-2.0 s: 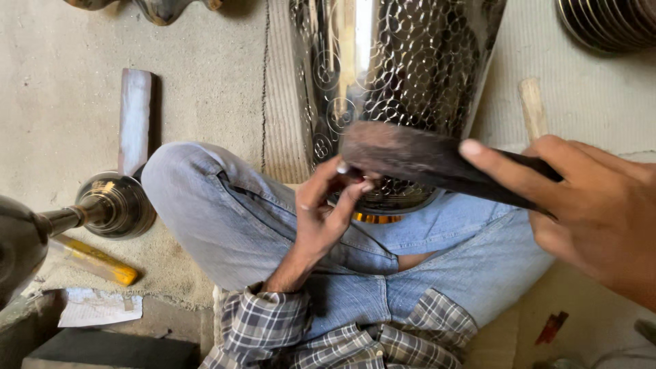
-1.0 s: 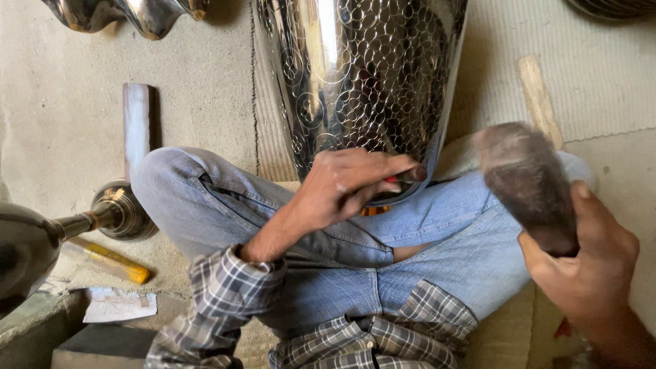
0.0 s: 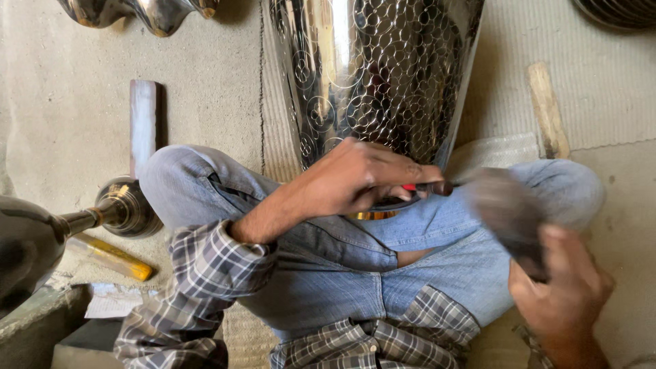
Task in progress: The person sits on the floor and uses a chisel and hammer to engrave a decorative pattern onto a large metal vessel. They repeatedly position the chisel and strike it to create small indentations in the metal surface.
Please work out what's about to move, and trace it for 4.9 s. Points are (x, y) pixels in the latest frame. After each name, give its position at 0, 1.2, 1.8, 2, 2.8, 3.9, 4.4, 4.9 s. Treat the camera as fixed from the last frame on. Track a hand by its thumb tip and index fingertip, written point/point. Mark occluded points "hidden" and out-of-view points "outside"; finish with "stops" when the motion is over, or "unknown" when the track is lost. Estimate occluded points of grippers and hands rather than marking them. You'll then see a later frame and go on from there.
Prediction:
dark wooden mallet bar: (512, 220) (567, 175) (548, 120) (586, 88) (521, 153) (547, 133) (513, 121) (497, 122)
small chisel with red band: (422, 188) (331, 139) (357, 167) (360, 171) (299, 154) (270, 97) (276, 115) (276, 126)
left hand: (391, 180)/(432, 175) (349, 155)/(324, 123) (379, 173)/(358, 152) (377, 175)/(359, 158) (320, 163)/(294, 133) (282, 94)/(264, 61) (291, 102)/(289, 79) (290, 122)/(290, 98)
right hand: (523, 248)/(563, 219) (502, 225)/(539, 200) (533, 190)/(592, 127) (533, 182)/(544, 143) (545, 196)/(587, 113) (479, 185)/(496, 149) (472, 172)/(482, 132) (467, 167)/(472, 132)

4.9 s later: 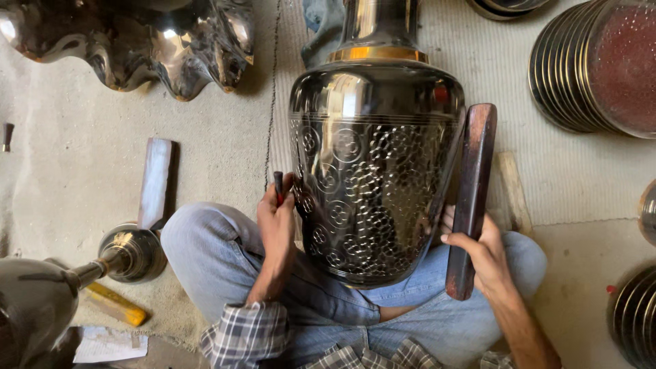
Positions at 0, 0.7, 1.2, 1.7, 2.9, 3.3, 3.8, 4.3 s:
dark wooden mallet bar: (472, 200) (443, 216) (448, 183) (469, 179) (538, 288) (478, 306) (445, 305) (441, 301)
small chisel with red band: (279, 189) (307, 211) (299, 212) (262, 223) (361, 238) (419, 231) (425, 252) (421, 255)
left hand: (292, 186)/(293, 164) (295, 227)/(294, 182) (289, 226)/(289, 182) (268, 222)/(270, 196) (375, 242)/(370, 221) (406, 232)/(436, 221) (412, 258)/(455, 254) (405, 262)/(426, 259)
right hand: (445, 237)/(451, 205) (431, 194)/(419, 178) (429, 199)/(427, 178) (440, 200)/(449, 176) (474, 307)/(487, 305) (432, 348)/(448, 327) (427, 349)/(439, 316) (425, 338)/(455, 308)

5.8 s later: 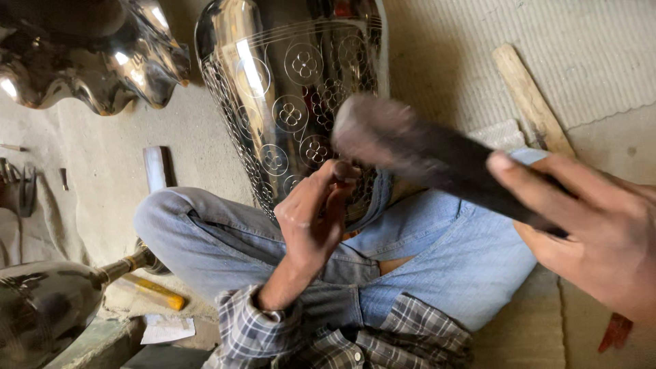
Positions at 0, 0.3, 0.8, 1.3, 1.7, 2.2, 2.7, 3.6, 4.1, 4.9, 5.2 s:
dark wooden mallet bar: (446, 162) (425, 185) (413, 167) (473, 146) (454, 178) (514, 238) (455, 228) (427, 159) (414, 101) (472, 199) (538, 241)
small chisel with red band: (343, 174) (315, 191) (313, 198) (351, 170) (358, 166) (399, 199) (397, 201) (328, 178) (304, 181) (382, 177) (395, 198)
left hand: (340, 187)/(338, 162) (336, 193)/(309, 172) (331, 190)/(307, 174) (349, 183)/(350, 156) (349, 177)/(359, 149) (381, 211)/(421, 197) (382, 206)/(419, 195) (336, 188)/(326, 162) (326, 185)/(300, 162) (344, 187)/(387, 166) (371, 203)/(416, 191)
right hand: (521, 210)/(482, 158) (527, 217)/(457, 181) (501, 219)/(476, 167) (523, 210)/(536, 136) (479, 222)/(491, 165) (452, 273)/(525, 237) (454, 270)/(478, 241) (494, 208)/(458, 170) (477, 181)/(460, 113) (461, 245)/(497, 196) (462, 265)/(534, 235)

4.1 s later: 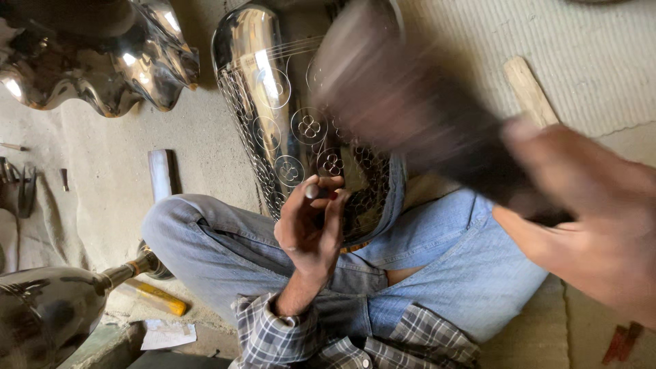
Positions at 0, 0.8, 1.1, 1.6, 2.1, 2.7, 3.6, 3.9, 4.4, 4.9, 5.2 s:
dark wooden mallet bar: (436, 118) (481, 211) (547, 254) (487, 214) (429, 176) (404, 165) (453, 143) (468, 182) (517, 232) (537, 242) (466, 228)
small chisel with red band: (316, 192) (393, 188) (406, 209) (388, 189) (328, 182) (300, 192) (369, 172) (384, 180) (398, 200) (408, 204) (402, 198)
left hand: (337, 195)/(313, 173) (354, 197)/(399, 177) (381, 213)/(427, 203) (355, 195)/(391, 176) (346, 192)/(330, 162) (332, 188)/(294, 167) (361, 180)/(373, 151) (352, 193)/(392, 159) (360, 197)/(414, 186) (379, 214)/(429, 201) (376, 205)/(417, 191)
right hand: (495, 199)/(487, 135) (469, 256)/(507, 209) (469, 277)/(543, 248) (475, 257)/(507, 214) (509, 221)/(461, 171) (498, 187)/(428, 161) (491, 199)/(475, 127) (486, 231)/(501, 166) (471, 264)/(526, 230) (464, 271)/(529, 240) (467, 274)/(496, 235)

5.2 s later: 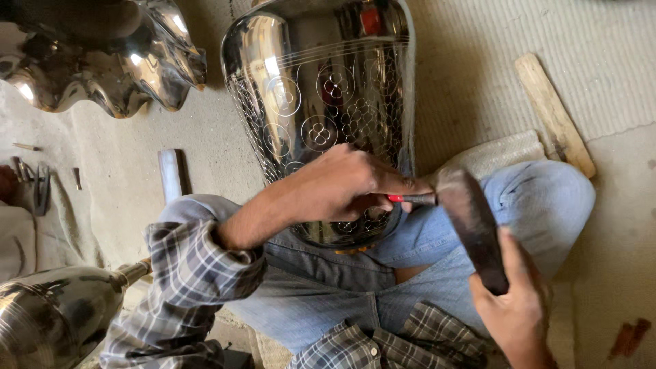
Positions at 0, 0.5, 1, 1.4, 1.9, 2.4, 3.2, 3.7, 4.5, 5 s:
dark wooden mallet bar: (474, 228) (473, 173) (421, 171) (485, 149) (470, 202) (472, 220) (429, 171) (459, 141) (474, 184) (536, 213)
small chisel with red band: (410, 199) (336, 170) (327, 196) (385, 167) (409, 186) (406, 188) (365, 180) (339, 175) (398, 173) (417, 185)
left hand: (383, 206)/(425, 192) (353, 179)/(335, 154) (352, 184)/(342, 175) (374, 176)/(389, 145) (376, 190)/(418, 173) (381, 187)/(413, 174) (356, 181)/(348, 159) (359, 183)/(337, 162) (367, 185)/(408, 155) (378, 192)/(425, 172)
right hand: (474, 273)/(503, 235) (493, 206)/(506, 165) (510, 193)/(440, 158) (519, 205)/(516, 137) (477, 249)/(503, 200) (467, 261)/(505, 215) (515, 199)/(466, 153) (524, 191)/(515, 122) (506, 231)/(522, 170) (497, 255)/(530, 213)

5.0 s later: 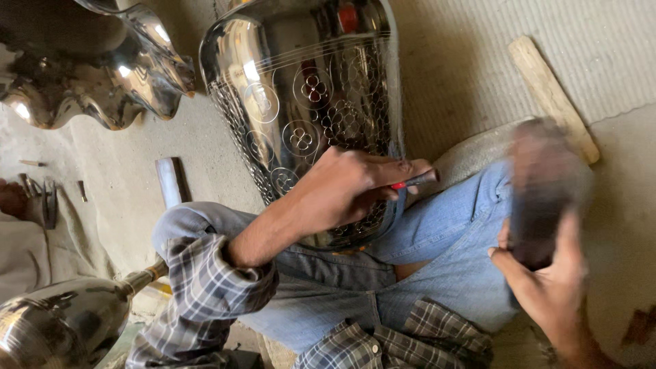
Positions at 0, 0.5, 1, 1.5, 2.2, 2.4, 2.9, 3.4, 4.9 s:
dark wooden mallet bar: (538, 203) (585, 244) (545, 221) (590, 273) (509, 233) (542, 253) (540, 244) (568, 271) (440, 160)
small chisel with red band: (412, 181) (388, 184) (367, 192) (379, 194) (410, 213) (413, 220) (410, 210) (394, 183) (341, 183)
left hand: (373, 190)/(418, 168) (376, 194)/(403, 170) (355, 202)/(366, 176) (364, 200)/(380, 178) (388, 216)/(425, 204) (399, 227)/(436, 220) (391, 218)/(428, 205) (371, 189)/(406, 173) (344, 197)/(335, 170)
right hand: (500, 248)/(531, 204) (512, 254)/(573, 235) (491, 269)/(538, 249) (514, 271)/(598, 252) (470, 279)/(519, 236) (469, 284)/(525, 252) (477, 283)/(555, 253) (486, 278)/(559, 270) (490, 209)/(496, 138)

